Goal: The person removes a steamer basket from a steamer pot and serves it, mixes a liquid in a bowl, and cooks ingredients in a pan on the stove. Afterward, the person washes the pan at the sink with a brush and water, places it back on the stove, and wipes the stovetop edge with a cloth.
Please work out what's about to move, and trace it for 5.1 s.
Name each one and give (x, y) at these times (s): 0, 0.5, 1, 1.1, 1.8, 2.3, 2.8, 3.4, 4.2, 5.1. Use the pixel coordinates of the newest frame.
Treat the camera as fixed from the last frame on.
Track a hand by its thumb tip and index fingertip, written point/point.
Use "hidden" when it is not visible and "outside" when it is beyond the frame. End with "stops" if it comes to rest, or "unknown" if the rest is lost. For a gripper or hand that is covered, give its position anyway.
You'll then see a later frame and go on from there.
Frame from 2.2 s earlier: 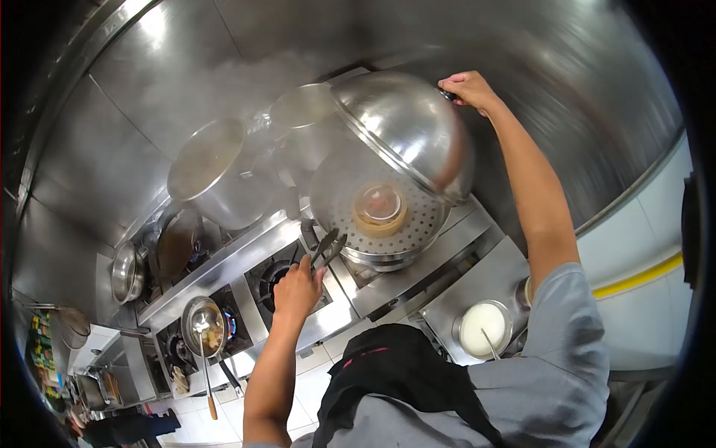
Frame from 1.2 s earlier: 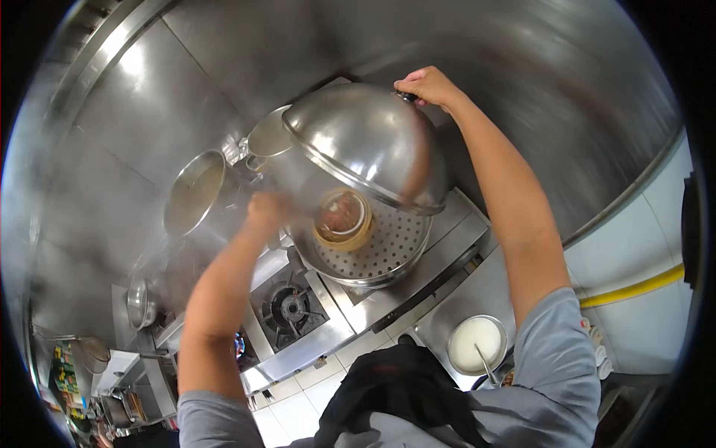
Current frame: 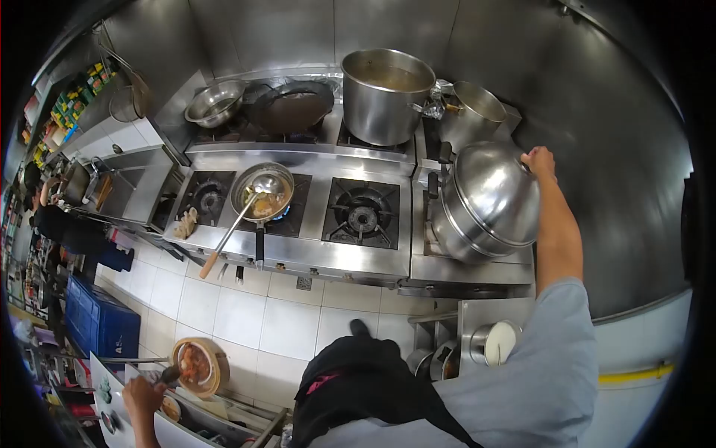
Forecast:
metal tongs: (169, 376) (173, 406) (147, 435) (145, 439) outside hidden hidden hidden hidden hidden
bamboo steamer basket with food: (200, 366) (196, 382) (159, 417) (156, 424) outside outside outside outside outside hidden
left hand: (162, 388)/(146, 390) (172, 415)/(161, 419) (147, 440)/outside (146, 445)/outside outside outside outside unknown
right hand: (525, 157)/(532, 159) (498, 126)/(498, 122) (242, 180)/(244, 181) (198, 207)/(202, 208) (104, 307)/(106, 307) (106, 331)/(106, 330) (112, 327)/(112, 327) (207, 336)/(208, 335) unknown

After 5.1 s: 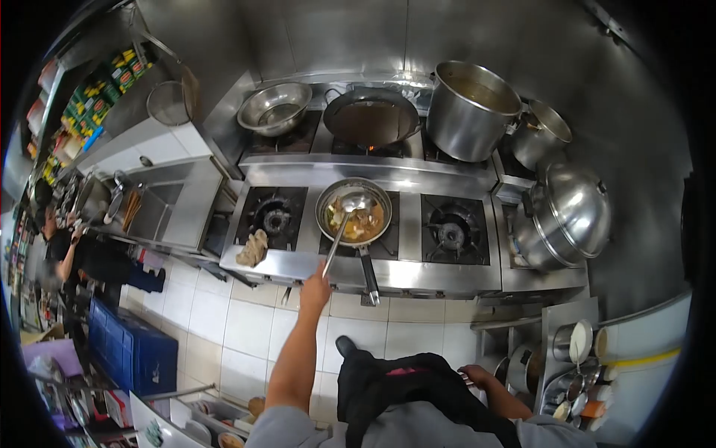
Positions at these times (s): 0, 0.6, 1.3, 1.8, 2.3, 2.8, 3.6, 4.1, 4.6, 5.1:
steel ladle with wooden handle: (337, 240) (323, 247) (324, 244) (345, 248) (337, 235) (313, 245) (341, 249) (332, 256) stops
left hand: (327, 281)/(320, 265) (296, 278)/(299, 264) (325, 272)/(319, 258) (328, 292)/(326, 277) (315, 264)/(319, 246) (282, 282)/(286, 268) (325, 289)/(324, 276) (317, 288)/(318, 280) (315, 286)/(317, 277) (322, 283)/(323, 277)
right hand: (459, 371)/(457, 373) (445, 365)/(443, 367) (453, 337)/(451, 338) (458, 349)/(455, 351) (458, 340)/(455, 341) (454, 351)/(452, 352) (427, 312)/(426, 315) (451, 352)/(449, 354) (451, 339)/(448, 341) (452, 349)/(450, 350)

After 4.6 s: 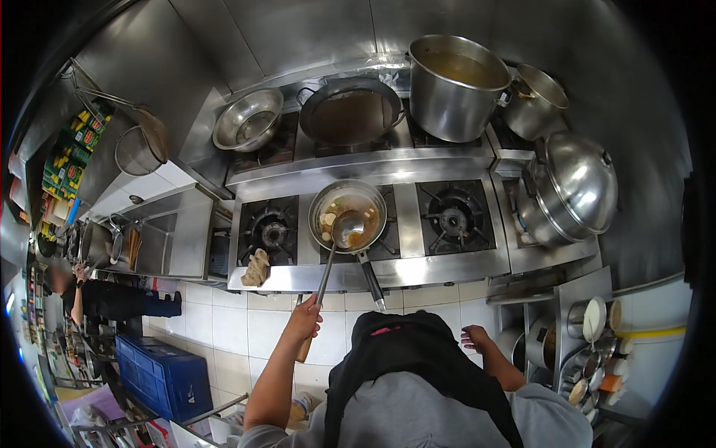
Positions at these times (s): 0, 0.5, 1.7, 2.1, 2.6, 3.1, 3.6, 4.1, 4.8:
steel ladle with wooden handle: (328, 270) (344, 267) (113, 317) (130, 286) (135, 259) (263, 238) (319, 225) (259, 253) (215, 246)
left hand: (318, 306)/(319, 295) (324, 303)/(325, 295) (169, 310)/(172, 307) (171, 286)/(170, 284) (215, 306)/(217, 298) (320, 294)/(313, 278) (308, 288)/(309, 269) (271, 302)/(273, 285) (281, 280)/(285, 271)
right hand: (463, 329)/(461, 331) (466, 338)/(464, 339) (418, 311)/(419, 315) (398, 313)/(400, 320) (399, 324)/(399, 327) (412, 288)/(406, 297) (451, 314)/(450, 316) (445, 338)/(443, 341) (405, 336)/(405, 338)

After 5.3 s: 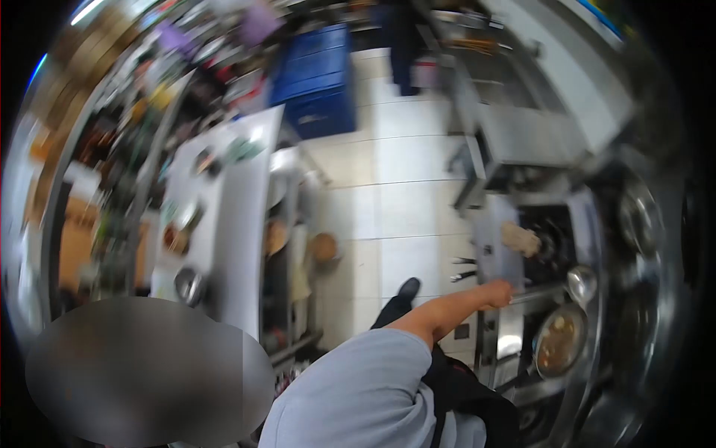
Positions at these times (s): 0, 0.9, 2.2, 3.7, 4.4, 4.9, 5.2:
steel ladle with wooden handle: (543, 290) (409, 429) hidden hidden hidden hidden hidden
left hand: (505, 301)/(506, 295) (311, 430)/(313, 425) (186, 410)/(190, 410) (144, 293)/(147, 294) (150, 223)/(154, 223) (164, 224)/(172, 220) (166, 234)/(176, 223)
right hand: (482, 408)/(478, 407) (315, 421)/(320, 417) (182, 367)/(185, 366) (168, 266)/(172, 269) (190, 287)/(194, 289) (194, 298)/(199, 302) (193, 299)/(198, 303)

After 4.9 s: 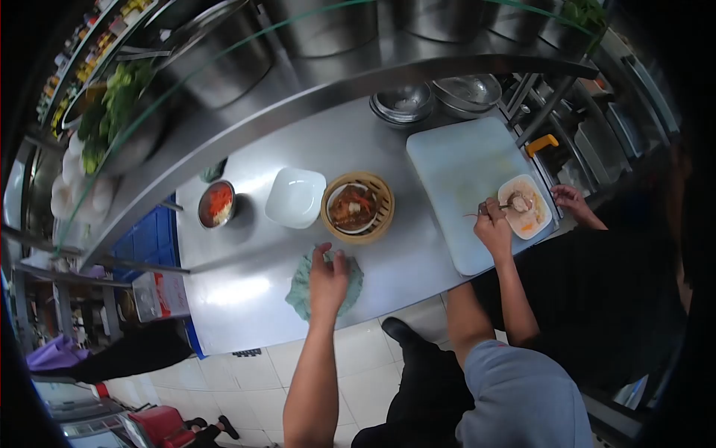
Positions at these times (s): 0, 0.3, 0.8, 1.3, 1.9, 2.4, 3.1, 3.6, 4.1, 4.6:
bamboo steamer basket with food: (358, 207) (358, 206) (366, 216) (349, 332) outside outside outside outside hidden hidden
round white plate: hidden hidden (441, 306) (388, 372) outside outside outside outside hidden hidden
left hand: (342, 254)/(328, 244) (361, 232)/(333, 230) (350, 235)/(339, 226) (323, 370)/(306, 337) outside outside unknown
right hand: (467, 235)/(468, 231) (470, 242)/(471, 238) (463, 299)/(461, 289) (408, 341)/(399, 339) outside outside unknown

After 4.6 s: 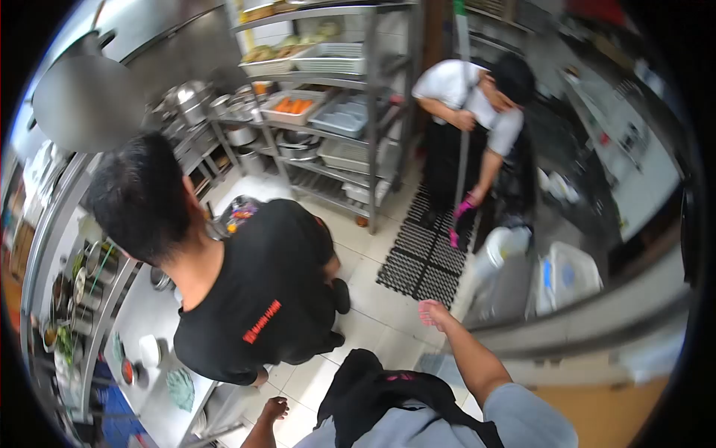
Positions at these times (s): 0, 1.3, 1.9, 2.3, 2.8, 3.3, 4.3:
steel bowl of white liquid: hidden (221, 104) (221, 104) (221, 104) (221, 104) (213, 108) (119, 212)
left hand: (285, 404)/(288, 400) (325, 252)/(325, 252) (235, 209)/(236, 211) (229, 200)/(231, 203) (219, 190)/(221, 194) (194, 203)/(196, 208) (120, 198)/(119, 203)
right hand: (423, 306)/(420, 306) (288, 167)/(290, 169) (216, 128)/(218, 127) (216, 114)/(223, 107) (218, 110)/(225, 107) (214, 112)/(219, 110) (129, 206)/(124, 210)

